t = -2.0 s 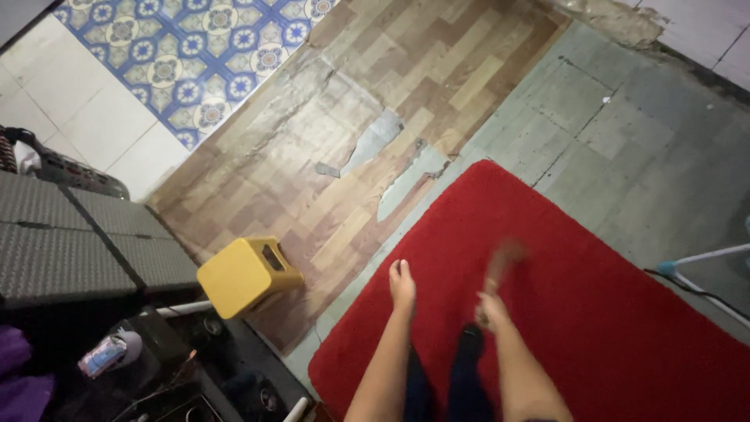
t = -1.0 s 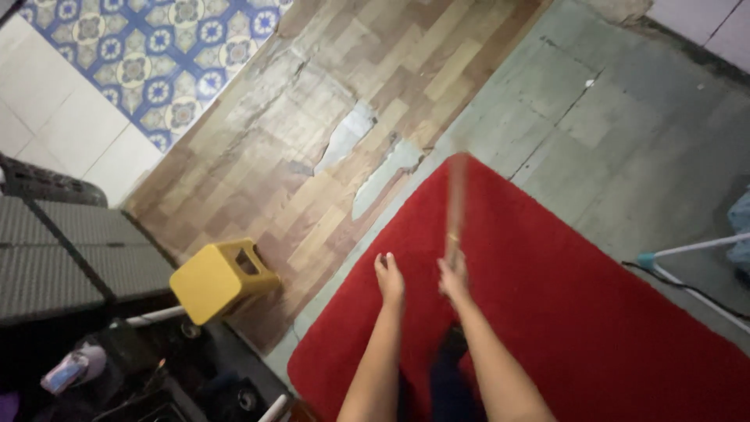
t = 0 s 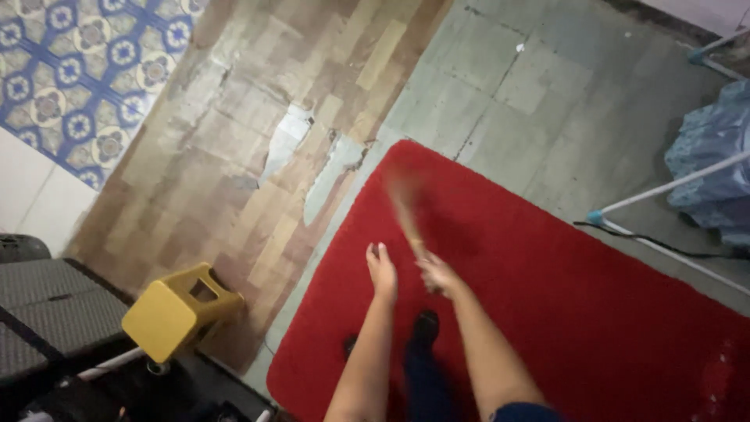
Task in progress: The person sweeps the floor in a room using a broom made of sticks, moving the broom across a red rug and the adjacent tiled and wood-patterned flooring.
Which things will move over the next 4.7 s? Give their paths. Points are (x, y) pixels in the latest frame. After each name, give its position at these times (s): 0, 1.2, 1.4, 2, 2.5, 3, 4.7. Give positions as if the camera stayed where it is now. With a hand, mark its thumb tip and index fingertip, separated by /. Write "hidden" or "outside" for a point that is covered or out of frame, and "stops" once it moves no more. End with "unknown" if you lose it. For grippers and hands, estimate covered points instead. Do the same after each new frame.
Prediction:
stick broom: (408, 225) (393, 234) (357, 258) (324, 304) (379, 293) outside (449, 331)
left hand: (380, 247)/(372, 246) (387, 240)/(375, 235) (388, 237)/(376, 233) (386, 253)/(377, 244) (346, 273)/(339, 262) (379, 305)/(371, 291) (446, 349)/(434, 332)
right hand: (419, 261)/(419, 253) (408, 303)/(404, 293) (398, 291)/(394, 286) (371, 322)/(366, 326) (369, 323)/(371, 316) (473, 401)/(464, 407) (447, 388)/(447, 377)

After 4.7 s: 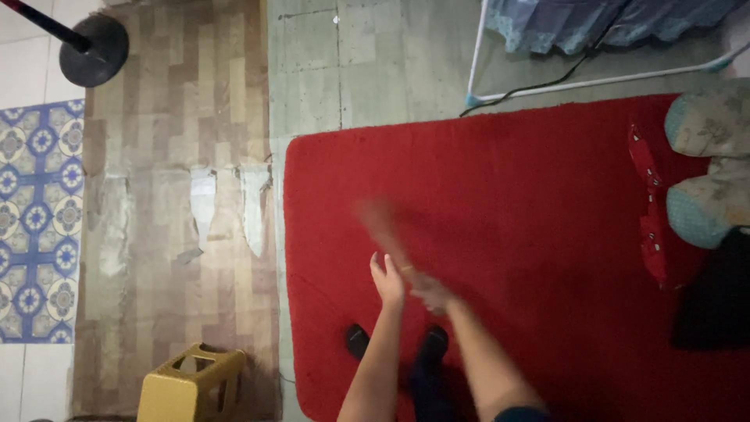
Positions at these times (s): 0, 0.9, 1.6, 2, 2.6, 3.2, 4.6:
stick broom: (393, 247) (343, 273) (292, 324) (246, 345) (273, 279) (292, 240) (367, 173)
left hand: (388, 257)/(377, 253) (373, 253)/(363, 249) (324, 279)/(320, 273) (258, 305)/(255, 302) (255, 311)/(253, 305) (262, 296)/(257, 295) (340, 212)/(335, 212)
right hand: (417, 293)/(414, 285) (405, 300)/(407, 302) (328, 352)/(330, 333) (278, 374)/(277, 373) (293, 294)/(294, 291) (297, 259)/(306, 263) (387, 203)/(390, 202)

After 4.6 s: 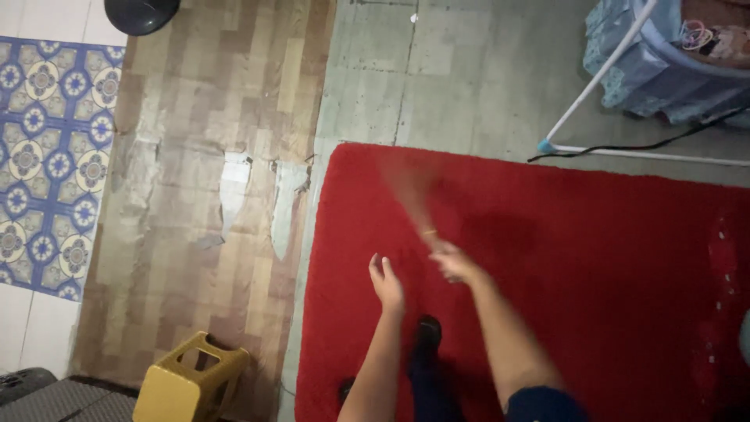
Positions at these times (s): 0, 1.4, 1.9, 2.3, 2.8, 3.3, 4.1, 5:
stick broom: (418, 213) (404, 208) (654, 266) (562, 209) (731, 253) (477, 179) (536, 110) (586, 9)
left hand: (384, 257)/(376, 251) (452, 209)/(441, 202) (464, 178)/(451, 174) (531, 183)/(513, 178) (577, 180)/(558, 175) (563, 159)/(542, 154) (420, 92)/(404, 95) outside/(433, 8)
right hand: (434, 252)/(436, 250) (457, 261)/(459, 258) (629, 313)/(625, 317) (561, 254)/(552, 255) (686, 276)/(688, 287) (541, 231)/(535, 232) (522, 129)/(523, 141) (568, 23)/(563, 45)

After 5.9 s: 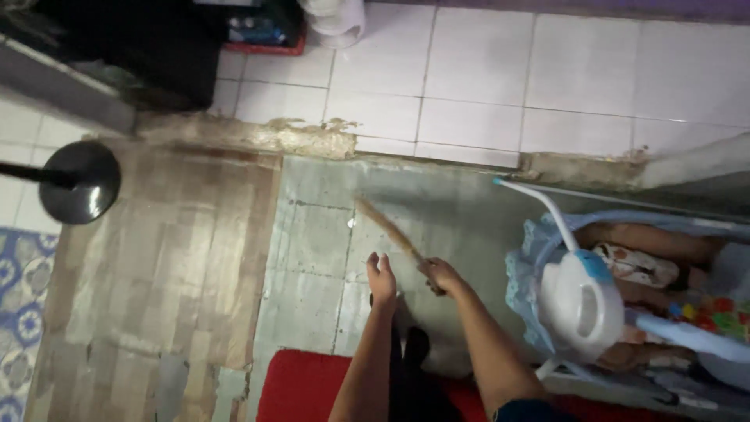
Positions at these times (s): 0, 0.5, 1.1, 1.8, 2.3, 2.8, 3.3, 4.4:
stick broom: (398, 238) (510, 177) (459, 242) (483, 249) (462, 188) (311, 225) (296, 260) (451, 155)
left hand: (383, 257)/(374, 254) (399, 190)/(390, 187) (417, 198)/(406, 197) (385, 226)/(376, 224) (355, 218)/(348, 216) (343, 220)/(335, 218) (339, 213)/(333, 212) (302, 181)/(296, 183)
right hand: (419, 266)/(423, 266) (491, 196)/(486, 205) (431, 260)/(438, 269) (460, 266)/(466, 270) (450, 227)/(463, 227) (369, 258)/(371, 252) (353, 258)/(357, 253) (419, 181)/(422, 188)

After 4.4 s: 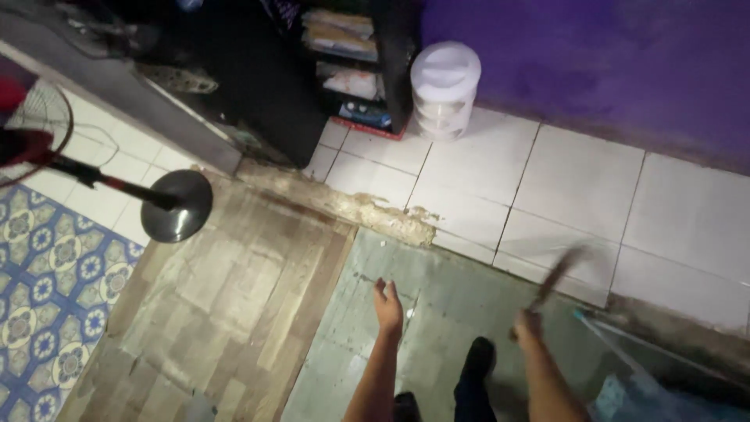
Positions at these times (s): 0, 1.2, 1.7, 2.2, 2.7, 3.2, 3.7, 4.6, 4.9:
stick broom: (546, 287) (530, 229) (460, 228) (542, 222) (455, 219) (322, 258) (350, 218) (376, 215) (494, 262)
left hand: (392, 280)/(382, 276) (456, 254)/(444, 252) (456, 254)/(445, 252) (459, 253)/(447, 251) (417, 260)/(409, 258) (333, 272)/(327, 273) (329, 265)/(325, 267) (340, 246)/(333, 246) (376, 237)/(367, 235)
right hand: (505, 304)/(505, 309) (528, 264)/(524, 264) (482, 251)/(482, 243) (523, 261)/(533, 258) (456, 259)/(464, 254) (360, 261)/(360, 259) (362, 233)/(370, 224) (402, 266)/(410, 246) (463, 295)/(470, 297)

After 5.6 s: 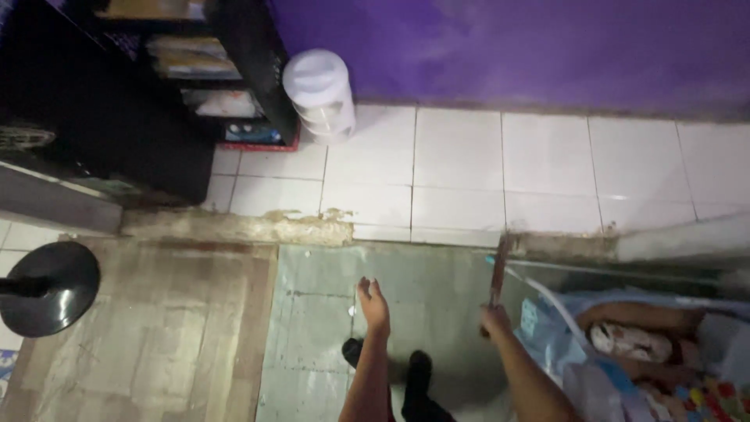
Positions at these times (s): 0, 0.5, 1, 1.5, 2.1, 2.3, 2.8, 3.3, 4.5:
stick broom: (498, 277) (390, 302) (285, 407) (408, 352) (383, 329) (287, 341) (319, 344) outside outside
left hand: (373, 278)/(364, 275) (334, 318)/(327, 313) (309, 351)/(303, 344) (317, 352)/(311, 344) (277, 387)/(274, 381) (270, 405)/(266, 402) (252, 397)/(249, 395) outside outside
right hand: (473, 298)/(481, 304) (403, 339)/(407, 335) (363, 389)/(361, 392) (394, 395)/(393, 403) (361, 353)/(366, 358) (303, 362)/(305, 359) (321, 369)/(331, 363) outside outside

